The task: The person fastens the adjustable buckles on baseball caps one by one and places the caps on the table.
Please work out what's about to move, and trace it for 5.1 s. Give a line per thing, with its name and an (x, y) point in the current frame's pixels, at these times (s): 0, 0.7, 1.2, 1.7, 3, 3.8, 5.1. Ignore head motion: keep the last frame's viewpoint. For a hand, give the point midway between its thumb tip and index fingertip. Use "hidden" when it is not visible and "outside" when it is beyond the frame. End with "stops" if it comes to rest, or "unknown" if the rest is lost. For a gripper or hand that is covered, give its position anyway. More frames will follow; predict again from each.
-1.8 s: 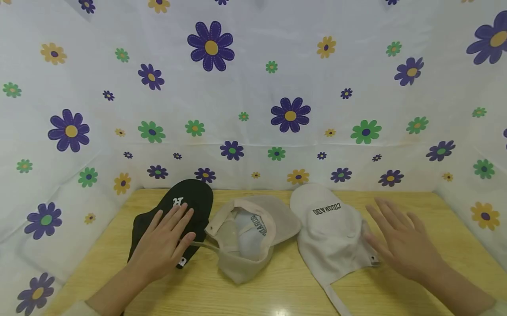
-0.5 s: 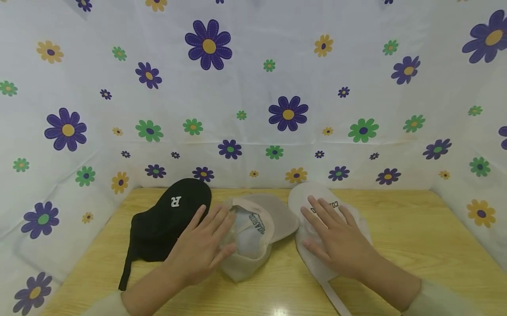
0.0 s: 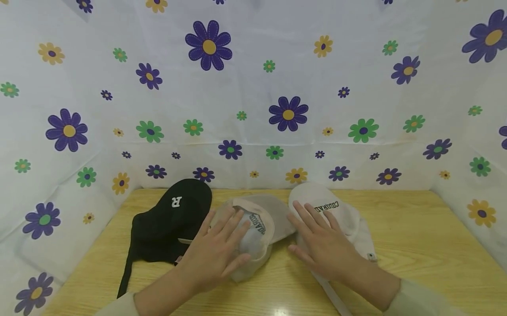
beige Colorado baseball cap: (253, 233) (253, 233) (250, 228) (247, 229) (259, 248) (253, 250) (254, 214)
left hand: (243, 233) (254, 245) (255, 250) (252, 252) (253, 221) (250, 216) (209, 194)

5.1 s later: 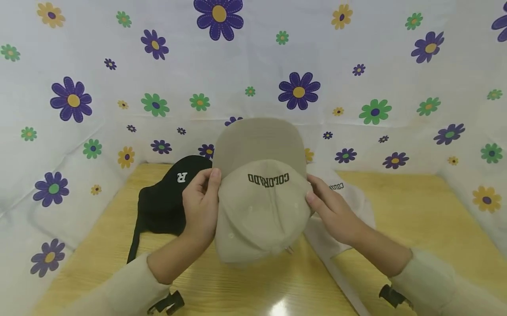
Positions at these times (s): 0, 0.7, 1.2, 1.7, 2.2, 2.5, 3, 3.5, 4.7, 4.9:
beige Colorado baseball cap: (261, 193) (267, 223) (264, 226) stops
left hand: (217, 172) (229, 199) (230, 198) (235, 214) (242, 265) (242, 287) (249, 302) (247, 297) (257, 264) (258, 262)
right hand: (293, 182) (293, 200) (290, 212) (283, 247) (272, 266) (271, 265) (272, 264) (272, 256) stops

